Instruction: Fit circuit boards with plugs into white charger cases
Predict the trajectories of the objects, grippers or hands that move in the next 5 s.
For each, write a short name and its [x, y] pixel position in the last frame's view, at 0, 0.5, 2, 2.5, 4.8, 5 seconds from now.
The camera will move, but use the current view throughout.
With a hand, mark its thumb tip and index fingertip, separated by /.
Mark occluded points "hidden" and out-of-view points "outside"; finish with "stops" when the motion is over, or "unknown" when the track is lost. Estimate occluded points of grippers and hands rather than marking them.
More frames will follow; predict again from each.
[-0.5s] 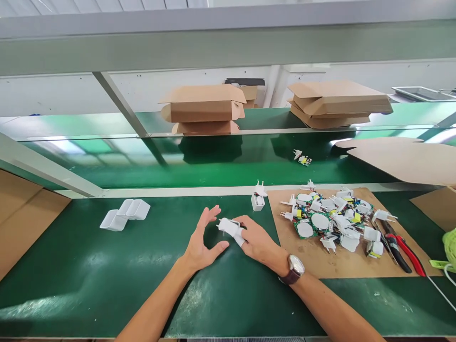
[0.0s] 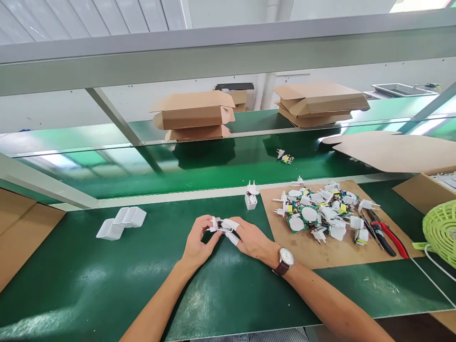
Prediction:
white charger case: [227, 226] [225, 223] [238, 202] stops
circuit board with plug: [218, 224] [216, 219] [237, 192] stops
white charger case: [110, 230] [110, 230] [110, 230] [129, 223] [202, 223] [201, 223]
circuit board with plug: [286, 158] [286, 158] [286, 158] [286, 158] [241, 160] [269, 171]
left hand: [217, 230]/[214, 224] [221, 231]/[207, 212] [189, 210]/[182, 195] [156, 213]/[149, 218] [213, 226]/[213, 209] [212, 225]/[213, 209]
right hand: [229, 233]/[222, 226] [228, 231]/[221, 222] [256, 206]/[251, 192] [255, 206]/[251, 192] [245, 162]/[246, 157] [278, 176]/[271, 166]

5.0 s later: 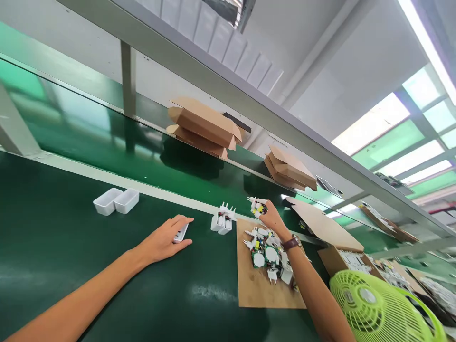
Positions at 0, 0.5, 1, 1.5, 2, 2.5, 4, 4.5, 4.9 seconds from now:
white charger case: [181, 232] [183, 240] [184, 238] [191, 236] [190, 243] [196, 255] [200, 248] [199, 247] [202, 251]
circuit board with plug: [259, 207] [279, 252] [218, 280] [224, 259] [242, 248] [247, 248] [245, 250] [245, 249] [244, 254]
left hand: [188, 238]/[193, 221] [190, 242]/[191, 223] [187, 244]/[190, 223] [185, 246]/[190, 215] [187, 255]/[189, 214] [190, 275]/[195, 244] [196, 257]/[206, 235] [196, 257]/[204, 235] [197, 260]/[205, 239]
right hand: [258, 214]/[255, 203] [267, 255]/[262, 233] [213, 267]/[212, 266] [209, 271]/[204, 257] [216, 257]/[215, 240] [222, 254]/[219, 238] [213, 262]/[216, 241] [213, 261]/[215, 242] [207, 264]/[212, 246]

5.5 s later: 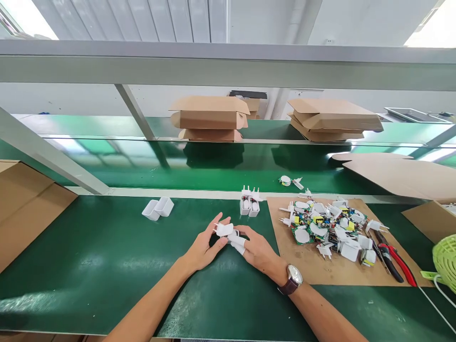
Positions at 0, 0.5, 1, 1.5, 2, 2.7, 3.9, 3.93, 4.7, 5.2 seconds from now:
white charger case: [232, 237] [236, 239] [230, 235] [229, 236] [227, 237] [226, 238] [230, 240] [229, 241] [229, 204] [236, 206]
circuit board with plug: [225, 231] [228, 233] [221, 231] [220, 232] [220, 232] [220, 232] [233, 238] [232, 238] [228, 194] [237, 196]
circuit board with plug: [288, 181] [288, 181] [288, 181] [288, 181] [254, 182] [296, 245] [299, 248] stops
left hand: [224, 238]/[221, 213] [228, 249]/[218, 212] [223, 234]/[222, 227] [227, 241]/[221, 221] [226, 241]/[220, 210] [219, 231]/[219, 212] [235, 251]/[225, 225] [236, 250]/[225, 225] [231, 209]/[228, 196] [186, 209]/[184, 197]
right hand: [237, 242]/[227, 236] [237, 242]/[230, 240] [233, 243]/[227, 234] [234, 244]/[225, 234] [268, 183]/[264, 178] [293, 228]/[280, 223] [232, 233]/[224, 234] [232, 234]/[223, 234] [257, 215]/[256, 203] [243, 234]/[234, 230]

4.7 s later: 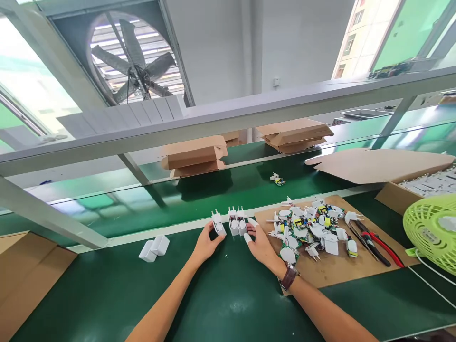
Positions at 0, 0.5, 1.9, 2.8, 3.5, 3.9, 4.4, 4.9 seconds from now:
white charger case: [160, 245] hidden [195, 246] [214, 251] [218, 266] [218, 258] [219, 260] [220, 262]
circuit board with plug: [277, 180] [277, 180] [242, 182] [227, 272] [233, 246] [228, 249] [226, 257] [225, 257]
left hand: [222, 233]/[219, 221] [181, 243]/[177, 231] [197, 247]/[196, 234] [223, 261]/[217, 239] [224, 277]/[210, 236] [225, 266]/[219, 245] [221, 262]/[220, 244] [222, 263]/[222, 245]
right hand: [247, 233]/[244, 222] [236, 254]/[227, 253] [235, 180]/[236, 174] [235, 281]/[228, 267] [245, 255]/[236, 237] [241, 258]/[234, 238] [237, 267]/[227, 248] [237, 268]/[226, 248]

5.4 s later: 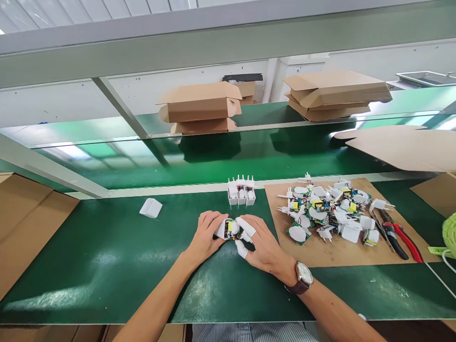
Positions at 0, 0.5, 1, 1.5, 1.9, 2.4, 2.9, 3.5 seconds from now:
white charger case: [223, 229] [226, 232] [228, 226] [232, 231] [233, 229] [230, 225] [227, 227] [220, 222]
circuit board with plug: [233, 228] [233, 232] [223, 220] [225, 225] [225, 224] [219, 221] [229, 210] [216, 216]
left hand: [227, 232]/[228, 215] [232, 236]/[232, 218] [218, 222]/[223, 210] [222, 230]/[215, 205] [225, 229]/[224, 219] [221, 226]/[218, 222] [234, 243]/[216, 213] [222, 226]/[209, 208]
right hand: [244, 239]/[235, 218] [238, 241]/[232, 222] [232, 236]/[223, 228] [237, 233]/[226, 233] [237, 233]/[226, 228] [234, 233]/[226, 227] [233, 225]/[228, 218] [245, 218]/[236, 212]

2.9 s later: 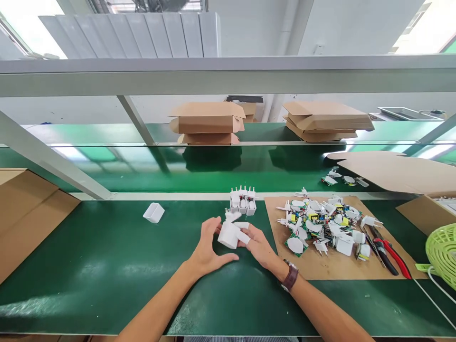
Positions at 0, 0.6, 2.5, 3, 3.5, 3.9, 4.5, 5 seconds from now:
white charger case: [154, 213] [154, 213] [225, 232] [225, 234] [226, 233] [225, 234] [217, 232] [218, 228]
white charger case: [229, 235] [222, 229] [227, 206] stops
circuit board with plug: [232, 218] [219, 222] [224, 200] stops
circuit board with plug: [330, 178] [330, 178] hidden [296, 201] [297, 205] stops
circuit board with plug: [351, 181] [351, 181] [351, 181] [351, 181] [300, 211] [233, 252] [223, 245] [241, 230]
left hand: [235, 250]/[220, 219] [224, 233]/[213, 214] [228, 240]/[225, 215] [229, 241]/[225, 217] [229, 243]/[225, 217] [229, 245]/[227, 218] [223, 246]/[221, 217] [221, 240]/[218, 213]
right hand: [235, 232]/[230, 226] [248, 225]/[239, 219] unknown

